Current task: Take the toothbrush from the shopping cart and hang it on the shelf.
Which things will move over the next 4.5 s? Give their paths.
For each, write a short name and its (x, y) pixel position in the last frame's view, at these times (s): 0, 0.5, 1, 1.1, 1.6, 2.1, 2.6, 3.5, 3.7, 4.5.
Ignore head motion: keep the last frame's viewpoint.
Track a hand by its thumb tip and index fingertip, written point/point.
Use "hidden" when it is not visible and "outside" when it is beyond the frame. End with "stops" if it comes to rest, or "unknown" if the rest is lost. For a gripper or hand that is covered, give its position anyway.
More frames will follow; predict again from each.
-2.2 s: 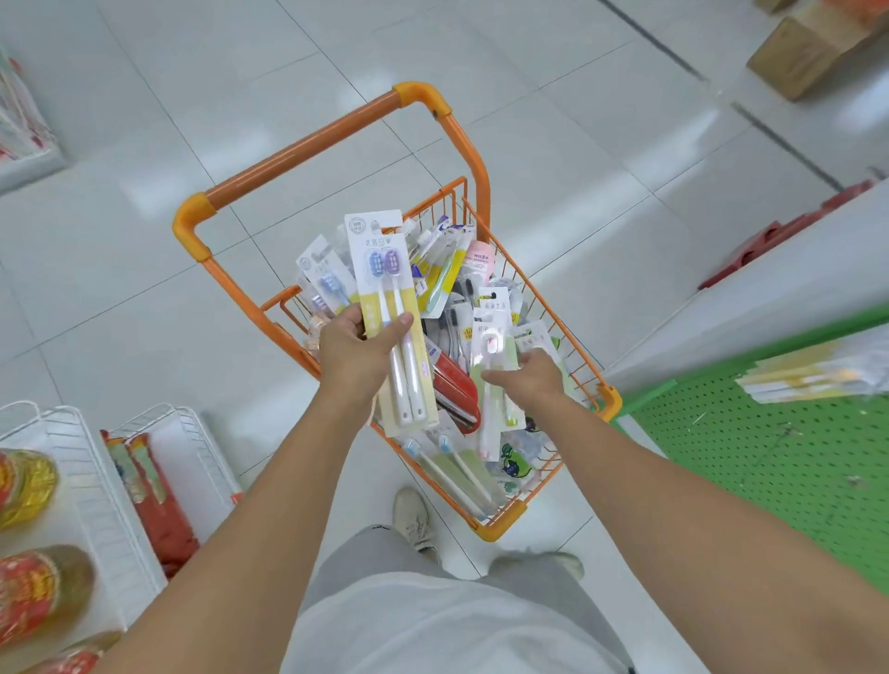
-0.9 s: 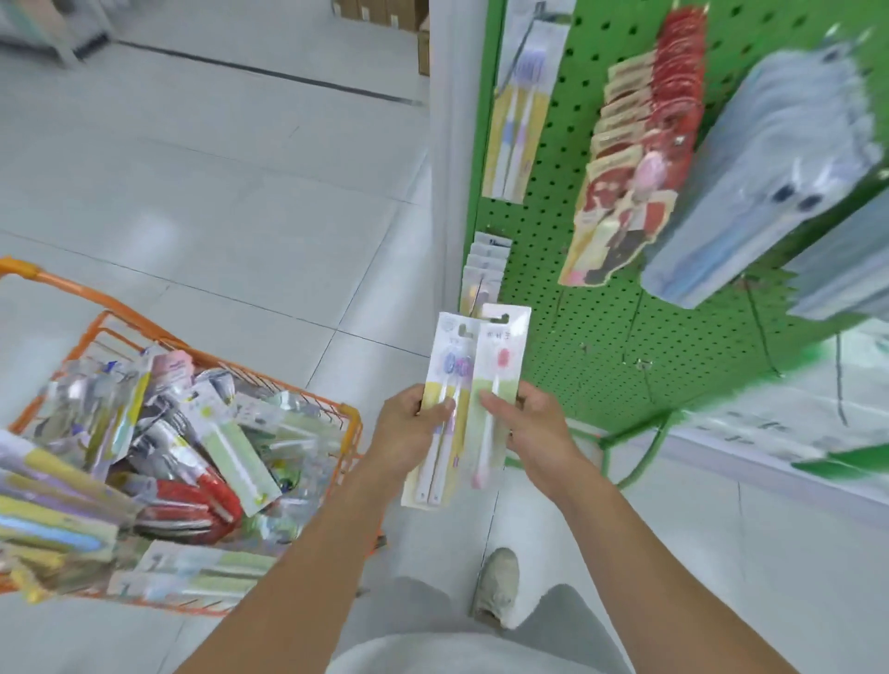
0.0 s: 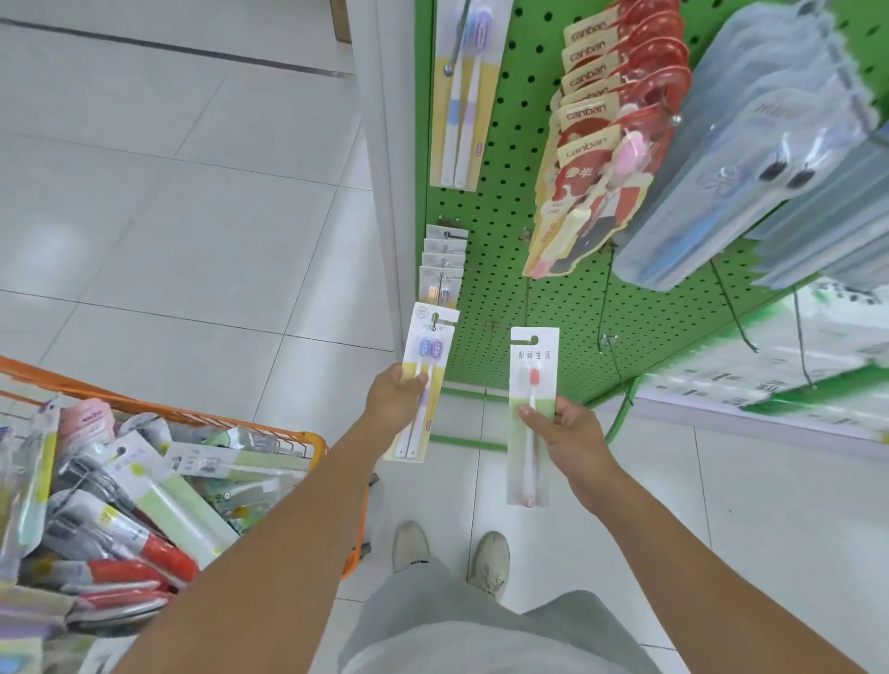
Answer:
yellow twin toothbrush pack: (421, 382) (432, 336) (432, 322) (433, 320) stops
green pack with red toothbrush: (531, 416) (529, 404) (517, 383) (518, 388) (514, 304) (511, 294) stops
green pack with lime toothbrush: (167, 503) (167, 503) (167, 503) (167, 503) (167, 503) (167, 503) (167, 503) (153, 525) (172, 526) (440, 437)
green pack with blue toothbrush: (171, 663) (171, 663) (171, 663) (171, 663) (171, 663) (171, 663) (171, 663) (171, 663) outside (393, 488)
left hand: (419, 374)/(424, 381) (430, 337)/(436, 350) (428, 322)/(430, 337) (429, 321)/(434, 339) (446, 367)/(449, 372) (448, 419)/(451, 424) (163, 594)/(157, 597) outside outside (420, 425)/(396, 428)
right hand: (520, 405)/(519, 409) (519, 388)/(525, 412) (508, 370)/(504, 378) (509, 371)/(506, 385) (503, 307)/(508, 315) (516, 383)/(520, 387) (251, 592)/(258, 568) (171, 583)/(203, 555) (177, 591)/(188, 563) (422, 497)/(415, 477)

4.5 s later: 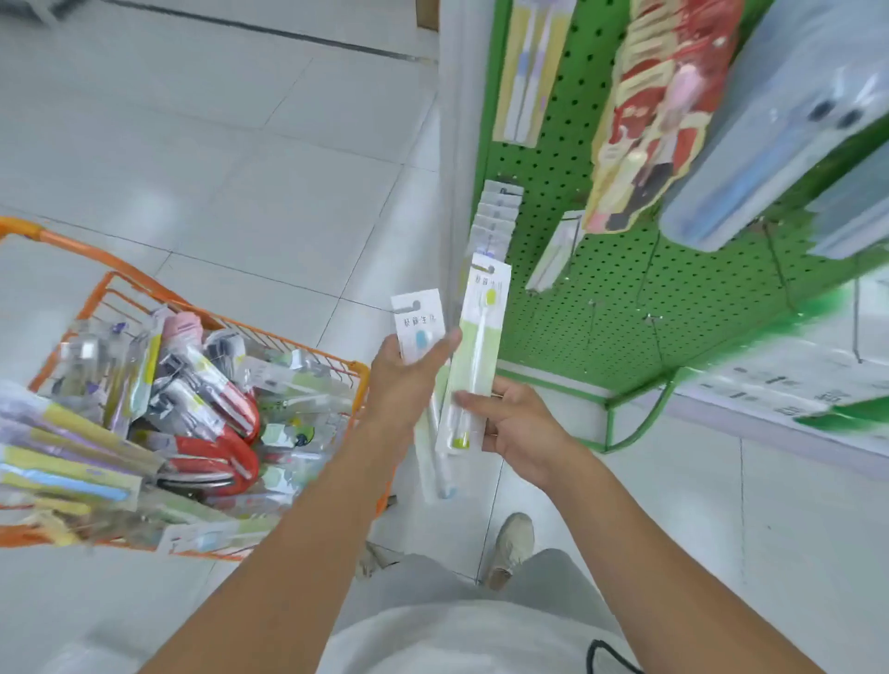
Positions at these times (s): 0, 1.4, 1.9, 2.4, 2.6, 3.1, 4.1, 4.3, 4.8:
green pack with lime toothbrush: (475, 353) (549, 318) (574, 256) (574, 256) (574, 256) hidden hidden hidden hidden
green pack with blue toothbrush: (429, 396) (474, 386) (502, 370) (531, 348) (533, 339) (549, 290) (556, 269) stops
left hand: (460, 333)/(438, 341) (498, 356)/(498, 350) (524, 345)/(521, 342) (531, 348)/(512, 334) (511, 350)/(495, 340) (499, 350)/(485, 342) (200, 520)/(177, 504) (177, 537)/(152, 519) (181, 527)/(184, 531)
right hand: (454, 401)/(449, 389) (557, 308)/(557, 321) (559, 312)/(542, 322) (557, 319)/(552, 327) (559, 316)/(553, 327) (574, 268)/(568, 275) (289, 422)/(300, 393) (262, 436)/(274, 403) (254, 379)/(258, 375)

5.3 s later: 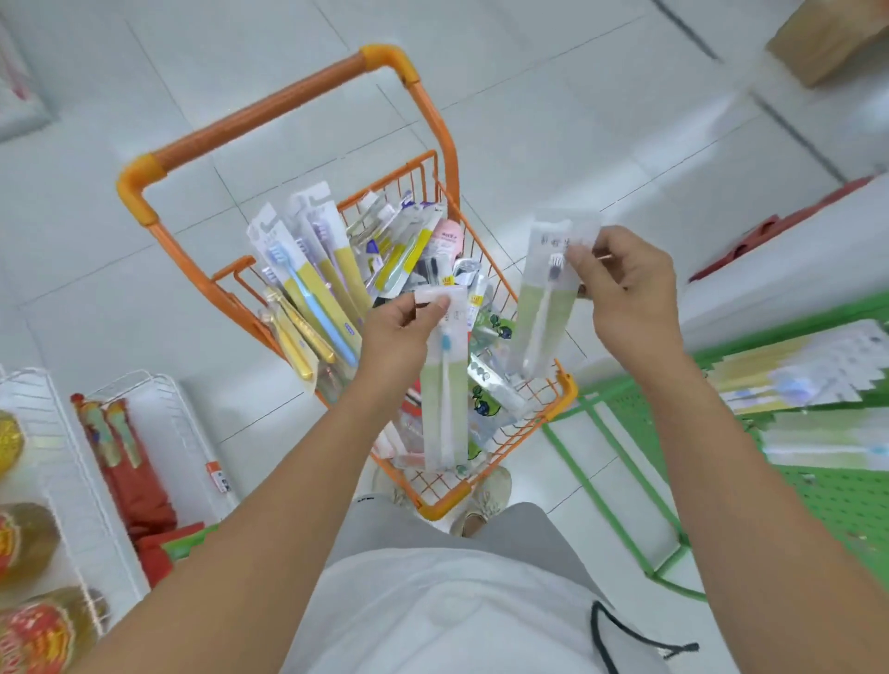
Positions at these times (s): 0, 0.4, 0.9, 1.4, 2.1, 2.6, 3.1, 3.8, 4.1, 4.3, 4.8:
green pack with blue toothbrush: (444, 378) (567, 398) (731, 531) (761, 540) (742, 512) (785, 511) (762, 495) (792, 452) stops
green pack with black toothbrush: (546, 296) (623, 366) (831, 549) (875, 553) outside outside outside hidden hidden hidden hidden
left hand: (444, 296)/(454, 302) (600, 284)/(597, 313) (833, 453)/(830, 477) (874, 500)/(853, 530) (883, 485)/(834, 500) outside (796, 469)/(787, 468) (600, 472)/(605, 483) (419, 439)/(402, 435) (354, 435)/(340, 423) (337, 429)/(337, 425)
right hand: (575, 248)/(564, 260) (647, 359)/(647, 377) (883, 536)/(851, 541) outside outside (854, 532)/(864, 531) (832, 519)/(831, 526) (714, 525)/(696, 523) (510, 477)/(513, 472) (412, 445)/(429, 446) (393, 430)/(392, 438)

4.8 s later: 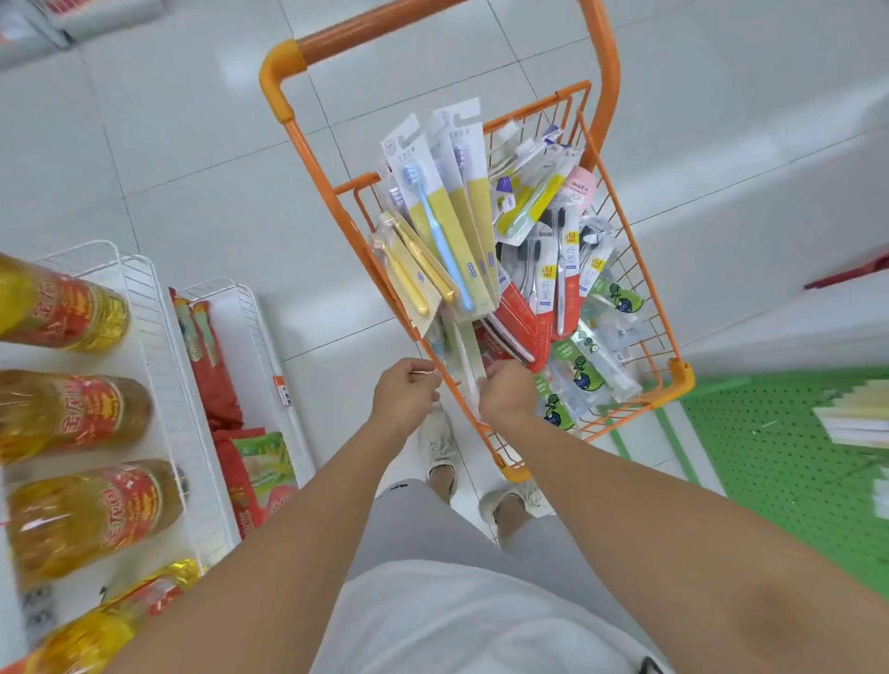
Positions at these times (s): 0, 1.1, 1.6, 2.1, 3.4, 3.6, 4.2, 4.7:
green pack with red toothbrush: (467, 359) (434, 229) (406, 218) (477, 211) (475, 228) (514, 231) outside outside
white, yellow and blue Frog toothbrush pack: (539, 195) (539, 195) (539, 195) (539, 195) (556, 213) (609, 243) outside outside
left hand: (436, 372)/(435, 369) (452, 230)/(446, 215) (419, 219)/(418, 201) (494, 212)/(496, 197) (488, 223)/(488, 207) (533, 227)/(535, 212) outside outside
right hand: (486, 384)/(485, 393) (533, 193)/(545, 192) (519, 156)/(506, 186) (594, 244)/(614, 249) (551, 234)/(568, 229) (605, 265)/(620, 271) outside outside

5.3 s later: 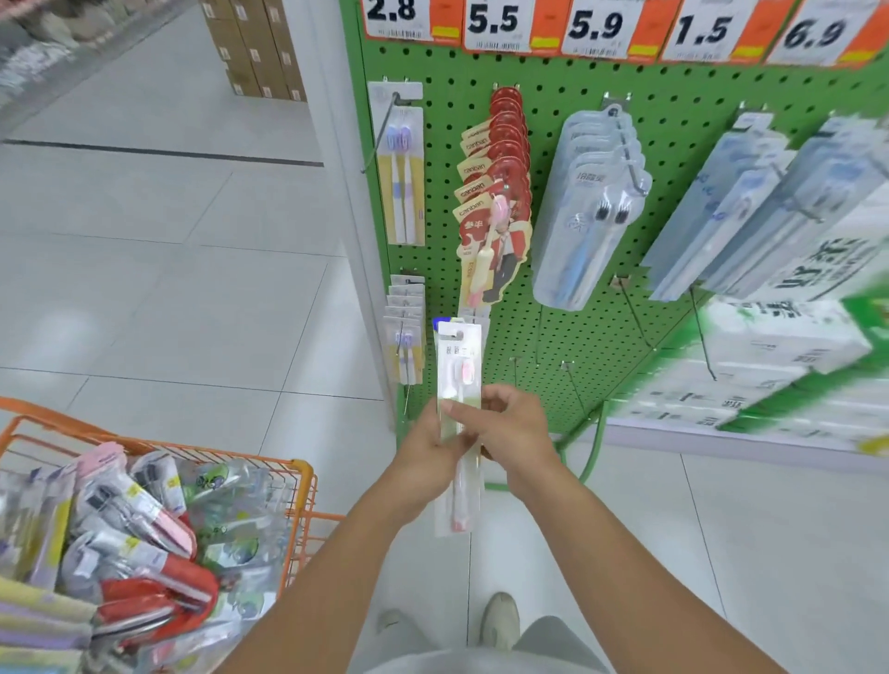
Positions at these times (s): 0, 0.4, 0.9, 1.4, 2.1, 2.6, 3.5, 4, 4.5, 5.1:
green pack with red toothbrush: (458, 427) (465, 439) (463, 404) (468, 397) (467, 401) (480, 372) (450, 355) stops
white, yellow and blue Frog toothbrush pack: (443, 403) (382, 428) (393, 399) (409, 386) (408, 400) (416, 399) (303, 246) (307, 239) (314, 249) (315, 283)
yellow twin toothbrush pack: (400, 164) (400, 164) (400, 164) (400, 164) (400, 164) (400, 164) (400, 164) (400, 164) (393, 171) (382, 253)
left hand: (475, 429)/(475, 394) (401, 422)/(409, 414) (396, 401)/(400, 400) (408, 388)/(411, 387) (407, 400)/(410, 401) (417, 400)/(419, 402) (307, 255)/(317, 250) (313, 238)/(322, 233) (319, 247)/(325, 240) (317, 281)/(326, 275)
right hand: (444, 405)/(463, 409) (467, 410)/(464, 406) (459, 393)/(457, 390) (468, 387)/(462, 381) (466, 392)/(461, 389) (486, 361)/(494, 385) (414, 161)/(407, 143) (395, 179)/(436, 170) (396, 171)/(400, 175) (388, 241)/(387, 234)

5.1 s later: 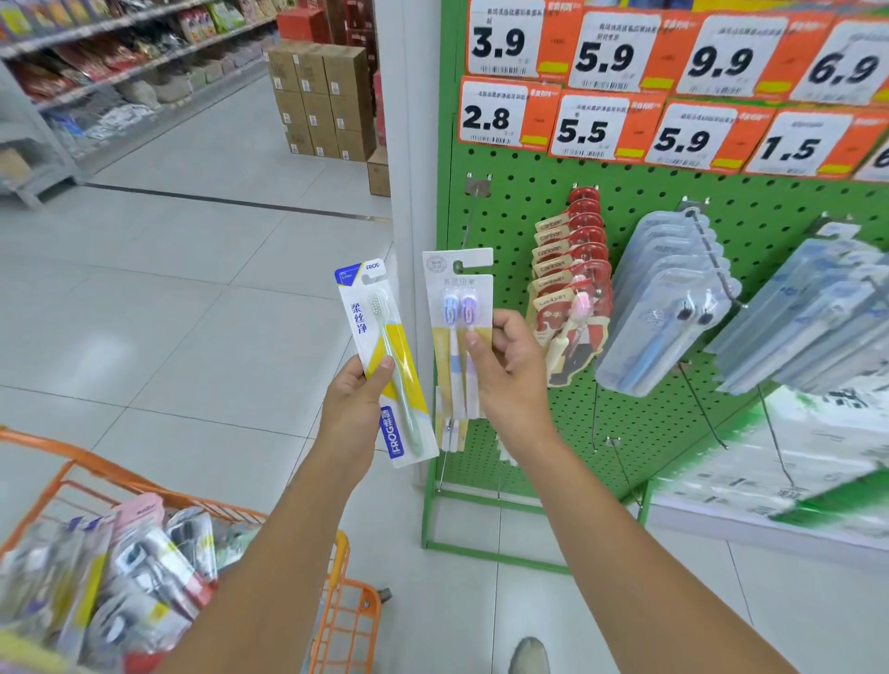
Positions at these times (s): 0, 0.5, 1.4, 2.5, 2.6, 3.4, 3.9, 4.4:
white, yellow and blue Frog toothbrush pack: (388, 363) (391, 472) (404, 483) (450, 351) (450, 352) (462, 253) (454, 315) hidden
yellow twin toothbrush pack: (460, 341) (455, 495) (455, 444) hidden hidden (449, 432) stops
left hand: (389, 361)/(396, 353) (394, 470)/(398, 465) (408, 475)/(410, 478) (450, 366)/(453, 352) (451, 365)/(452, 349) (420, 315)/(409, 308) outside outside
right hand: (468, 332)/(467, 324) (457, 485)/(457, 486) (460, 433)/(465, 444) (469, 334)/(457, 335) (467, 332)/(455, 332) (475, 236)/(462, 268) (328, 658)/(306, 639) outside/(319, 652)

